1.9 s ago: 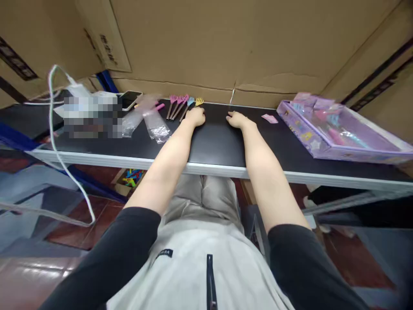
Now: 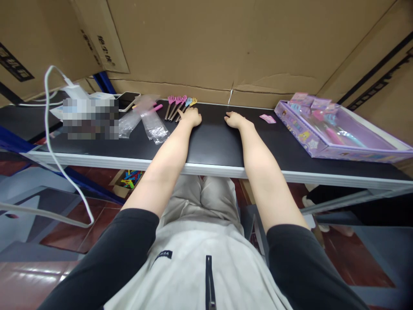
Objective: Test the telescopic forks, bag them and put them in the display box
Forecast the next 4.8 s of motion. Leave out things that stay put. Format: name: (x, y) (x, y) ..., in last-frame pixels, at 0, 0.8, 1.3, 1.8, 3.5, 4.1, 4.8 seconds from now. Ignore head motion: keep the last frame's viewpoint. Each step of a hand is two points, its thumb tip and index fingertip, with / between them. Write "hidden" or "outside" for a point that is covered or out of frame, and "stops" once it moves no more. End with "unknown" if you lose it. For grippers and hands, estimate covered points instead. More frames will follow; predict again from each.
pink-headed telescopic fork: (168, 108) (168, 108) (168, 108) (168, 108) (215, 90) (228, 106) (224, 119)
pink fork handle: (157, 108) (157, 108) (157, 108) (157, 108) (191, 91) (209, 113) (204, 116)
clear plastic bag: (153, 123) (153, 123) (146, 117) (139, 111) (136, 114) stops
right hand: (225, 117)/(225, 113) (225, 117)/(225, 113) (226, 110)/(224, 109) (172, 108)/(168, 111) (207, 98)/(213, 97) (218, 115)/(217, 115) (226, 119)/(220, 115)

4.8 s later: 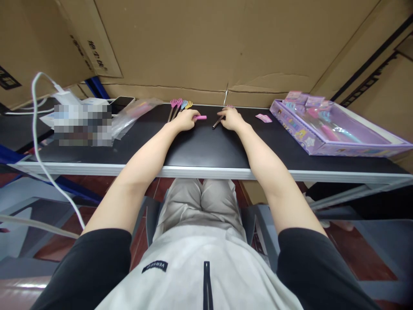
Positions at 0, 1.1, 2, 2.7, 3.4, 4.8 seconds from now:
pink-headed telescopic fork: (220, 120) (220, 118) (219, 115) (219, 114) (220, 113) (215, 111)
pink fork handle: (200, 118) (197, 116) (194, 115) (198, 114) (199, 113) (194, 111)
left hand: (196, 120)/(200, 119) (190, 118)/(196, 118) (196, 116)/(194, 118) (198, 116)/(197, 117) (200, 114)/(200, 116) (195, 111)/(193, 114)
right hand: (222, 120)/(216, 116) (222, 120)/(217, 120) (213, 115)/(215, 117) (208, 114)/(213, 116) (209, 113)/(211, 115) (216, 112)/(217, 114)

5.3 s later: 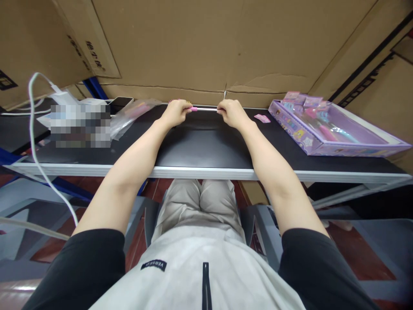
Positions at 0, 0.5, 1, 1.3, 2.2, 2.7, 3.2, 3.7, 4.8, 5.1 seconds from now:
pink-headed telescopic fork: (213, 109) (212, 109) (211, 109) (211, 111) (208, 113) (204, 109) (214, 100) (215, 102) (226, 97) (227, 98)
pink fork handle: (193, 109) (193, 108) (195, 109) (195, 111) (194, 114) (190, 111) (192, 108) (194, 109) (177, 104) (178, 105)
left hand: (192, 110)/(193, 112) (191, 109)/(193, 112) (192, 110)/(193, 115) (195, 111)/(194, 115) (197, 116)/(197, 118) (191, 110)/(193, 114) (194, 108)/(196, 110) (196, 111)/(197, 112) (179, 106)/(180, 108) (178, 108)/(180, 108)
right hand: (214, 111)/(214, 113) (216, 109)/(213, 112) (213, 110)/(211, 112) (212, 112)/(211, 114) (208, 113)/(208, 116) (207, 110)/(203, 110) (209, 88)/(215, 101) (210, 95)/(217, 102) (252, 92)/(253, 94) (256, 93)/(256, 96)

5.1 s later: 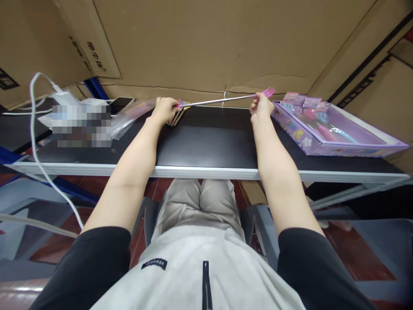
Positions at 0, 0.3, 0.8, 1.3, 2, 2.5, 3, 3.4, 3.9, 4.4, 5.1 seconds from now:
pink-headed telescopic fork: (227, 99) (227, 100) (228, 101) (229, 99) (219, 105) (219, 99) (227, 97) (226, 99) (215, 104) (215, 105) (225, 100)
pink fork handle: (179, 105) (178, 105) (176, 106) (177, 105) (198, 111) (195, 104) (181, 103) (171, 103) (193, 107) (193, 108) (177, 102)
left hand: (179, 108)/(181, 108) (178, 108)/(179, 108) (174, 108)/(176, 110) (176, 108)/(177, 111) (197, 113)/(198, 118) (194, 107)/(195, 111) unknown
right hand: (256, 94)/(256, 97) (254, 95)/(256, 98) (257, 95)/(260, 100) (259, 95)/(260, 98) (217, 99)/(223, 105) (219, 90)/(226, 98) (265, 92)/(266, 93) (263, 95)/(264, 98) (214, 100)/(220, 105) (214, 101)/(219, 104) (255, 96)/(255, 99)

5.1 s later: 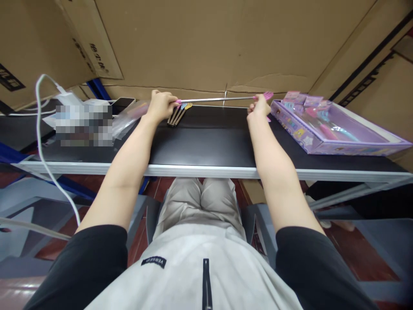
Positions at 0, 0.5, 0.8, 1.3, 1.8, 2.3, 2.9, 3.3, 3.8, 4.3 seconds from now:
pink-headed telescopic fork: (226, 99) (227, 101) (223, 99) (217, 104) (217, 106) (215, 107) (216, 107) (216, 106) (228, 104) (228, 108)
pink fork handle: (178, 102) (171, 103) (173, 101) (189, 107) (191, 107) (195, 110) (195, 110) (195, 111) (208, 119) (214, 123)
left hand: (177, 104)/(179, 107) (169, 105)/(170, 108) (173, 103)/(172, 107) (187, 108)/(188, 114) (191, 109)/(191, 115) (194, 111)/(194, 116) (194, 111)/(195, 116) (195, 114)/(196, 118) (205, 124)/(204, 126) (209, 131)/(205, 133)
right hand: (255, 96)/(256, 99) (261, 97)/(264, 102) (249, 96)/(254, 101) (226, 103)/(229, 106) (220, 103)/(225, 107) (215, 105)/(220, 108) (214, 104)/(220, 108) (215, 101)/(219, 106) (229, 96)/(232, 102) (227, 108)/(229, 106)

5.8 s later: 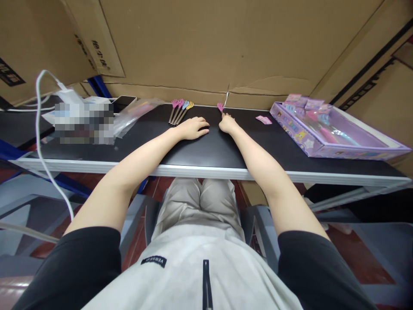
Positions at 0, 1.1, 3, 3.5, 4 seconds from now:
clear plastic bag: (132, 117) (132, 117) (142, 110) (141, 45) (152, 83)
left hand: (206, 131)/(209, 127) (170, 93)/(165, 77) (164, 103)/(155, 102) (134, 73)/(129, 56) (153, 83)/(151, 71)
right hand: (222, 126)/(222, 114) (221, 123)/(223, 114) (237, 121)/(238, 117) stops

